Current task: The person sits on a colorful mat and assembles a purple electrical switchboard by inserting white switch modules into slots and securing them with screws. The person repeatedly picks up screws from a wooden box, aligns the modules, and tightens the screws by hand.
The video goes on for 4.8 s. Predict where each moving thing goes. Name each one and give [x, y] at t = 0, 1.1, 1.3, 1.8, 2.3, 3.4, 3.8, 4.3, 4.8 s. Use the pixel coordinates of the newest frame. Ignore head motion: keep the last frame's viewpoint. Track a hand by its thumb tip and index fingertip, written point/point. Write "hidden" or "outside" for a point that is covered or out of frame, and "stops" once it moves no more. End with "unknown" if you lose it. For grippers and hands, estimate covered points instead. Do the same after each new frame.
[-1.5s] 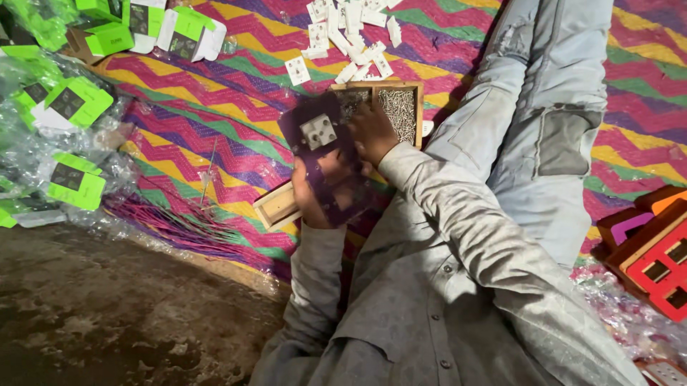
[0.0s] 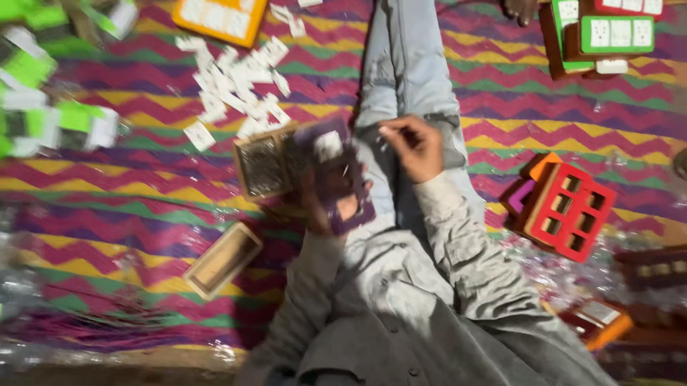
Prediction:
purple switchboard plate with white socket: [334, 176] [386, 155] [387, 154] [388, 153] [390, 153] [393, 148] [389, 146] stops
small metal fastener: [381, 132] [400, 126] [401, 127] [403, 124] [403, 123] [406, 119] [404, 121] stops
left hand: [304, 164]/[342, 151] [364, 138]/[397, 132] [363, 138]/[397, 132] [366, 137]/[400, 130] [366, 136]/[400, 130] [369, 132]/[401, 125] [365, 132]/[396, 123] [363, 131]/[394, 122] [360, 131]/[389, 122]
right hand: [384, 132]/[384, 127] [404, 133]/[403, 125] [404, 133]/[406, 125] [405, 130]/[409, 123] [407, 130]/[409, 121] [410, 126]/[412, 117] [400, 134]/[408, 125] [399, 135]/[407, 114] [396, 138]/[400, 128]

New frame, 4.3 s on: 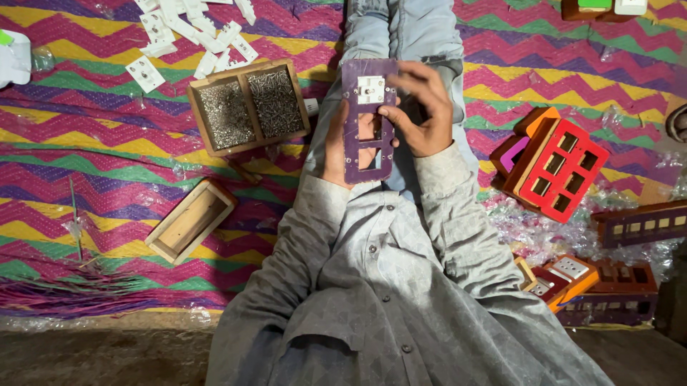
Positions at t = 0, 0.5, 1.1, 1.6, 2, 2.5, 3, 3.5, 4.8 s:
purple switchboard plate with white socket: [369, 120] [366, 120] [366, 116] [365, 116] [365, 123] [447, 122] [414, 113] stops
white switch module: hidden hidden hidden hidden hidden hidden hidden [248, 19] [409, 123]
left hand: [339, 102]/[378, 92] [336, 101]/[372, 90] [334, 98]/[375, 86] [336, 100]/[373, 85] [358, 137]/[356, 85] [412, 131]/[418, 119] [400, 113]/[403, 98] [391, 133]/[394, 114] [401, 124]/[384, 116]
right hand: [383, 110]/[394, 85] [378, 113]/[384, 102] [378, 111]/[396, 85] [378, 110]/[387, 86] [368, 190]/[379, 126] [464, 105]/[488, 84] [234, 53]/[238, 36] [238, 29]/outside [421, 130]/[425, 126]

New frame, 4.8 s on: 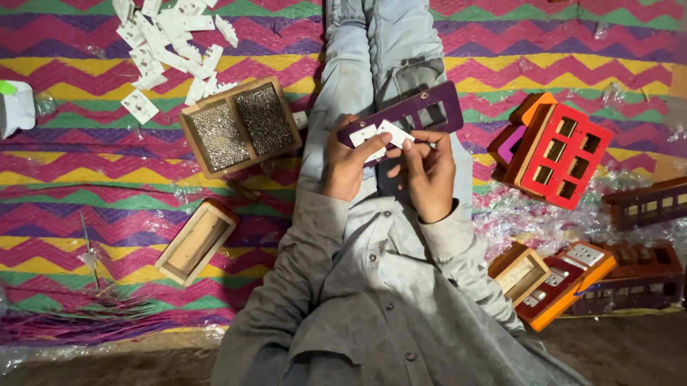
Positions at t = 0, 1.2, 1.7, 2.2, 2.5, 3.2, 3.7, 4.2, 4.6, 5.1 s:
small metal screw: hidden hidden hidden hidden hidden hidden [411, 126] [397, 129] [392, 126] [386, 124]
left hand: [387, 137]/[369, 131] [392, 133]/[372, 125] [420, 118]/[429, 136] [412, 126]/[421, 133] [413, 133]/[417, 136] [406, 139]/[399, 131] [398, 132]/[375, 129] stops
right hand: [408, 142]/[412, 136] [392, 137]/[394, 116] [260, 136]/[264, 135] [262, 132]/[268, 135] [262, 135]/[259, 124] [257, 125]/[253, 123] [418, 123]/[418, 119] [409, 126]/[413, 122] [402, 123]/[412, 116] [393, 121]/[408, 120]

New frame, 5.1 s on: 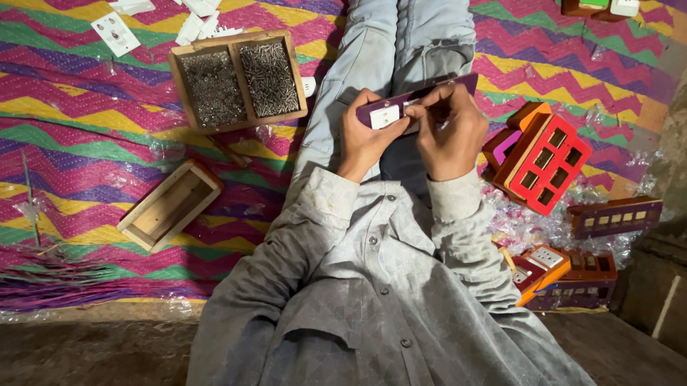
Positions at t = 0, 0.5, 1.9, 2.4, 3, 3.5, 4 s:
purple switchboard plate with white socket: [416, 105] [417, 106] [373, 131] [120, 123] [174, 116] [251, 103] [369, 91]
white switch module: [411, 112] [412, 114] [350, 140] [147, 140] [194, 132] [262, 119] [369, 103]
small metal fastener: hidden hidden hidden hidden hidden [322, 82] [398, 108]
left hand: [407, 117]/[385, 112] [410, 118]/[385, 113] [373, 168]/[339, 124] [107, 167]/[142, 117] [149, 151]/[198, 109] [222, 130]/[268, 98] [338, 98]/[377, 94]
right hand: [414, 105]/[432, 105] [412, 105]/[466, 63] [421, 93]/[398, 94] [220, 105]/[209, 98] [225, 106]/[213, 86] [337, 88]/[342, 84] [404, 114]/[409, 106]

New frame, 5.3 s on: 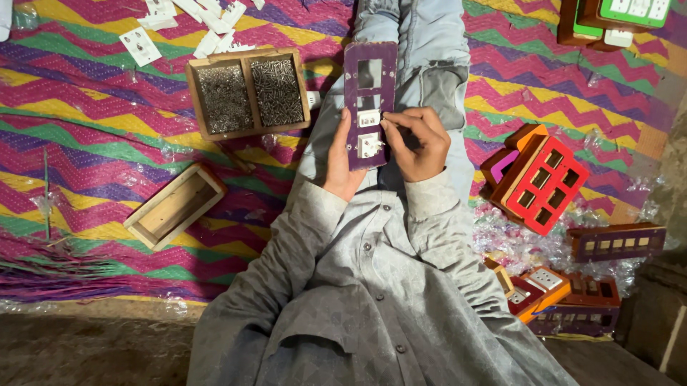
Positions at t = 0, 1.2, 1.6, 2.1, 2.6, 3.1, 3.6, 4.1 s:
purple switchboard plate with white socket: [368, 106] [359, 102] [360, 102] [360, 102] [364, 103] [397, 120] [400, 106] [390, 116]
white switch module: [368, 118] [360, 115] [361, 114] [361, 115] [363, 116] [396, 136] hidden hidden
left hand: [341, 112]/[370, 107] [330, 112]/[364, 104] [332, 109]/[366, 103] [332, 110]/[368, 106] [335, 111]/[361, 102] [384, 133]/[379, 114] [394, 135]/[385, 117] [400, 137]/[389, 114]
right hand: [386, 123]/[391, 114] [376, 134]/[387, 122] [376, 133]/[386, 122] [377, 134]/[383, 114] [380, 129]/[387, 120] [415, 119]/[409, 116] [324, 124]/[321, 118] [276, 103]/[278, 102]

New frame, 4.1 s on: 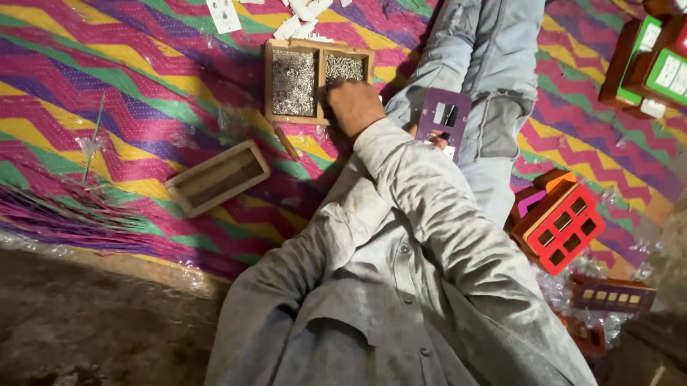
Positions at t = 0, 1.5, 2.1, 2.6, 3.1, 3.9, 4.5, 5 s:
purple switchboard plate with white socket: [440, 134] [436, 144] [445, 148] [422, 134] [425, 140] [410, 173] [276, 116] [309, 119]
white switch module: hidden [434, 156] [439, 163] [423, 148] [436, 143] [398, 173] [284, 125] [316, 125]
small metal screw: hidden [457, 165] [449, 166] [438, 152] hidden hidden hidden hidden
left hand: [446, 156]/[438, 133] [440, 151]/[437, 141] [446, 160]/[442, 149] [427, 145]/[423, 130] [438, 188]/[451, 148] [401, 207]/[399, 153] [247, 146]/[288, 112] [281, 144]/[328, 115]
right hand: [335, 98]/[336, 98] [467, 167]/[463, 160] [456, 167]/[458, 165] [440, 157]/[447, 153] [455, 158]/[443, 154] [461, 119]/[425, 139] [276, 101]/[280, 87] [293, 87]/[287, 70]

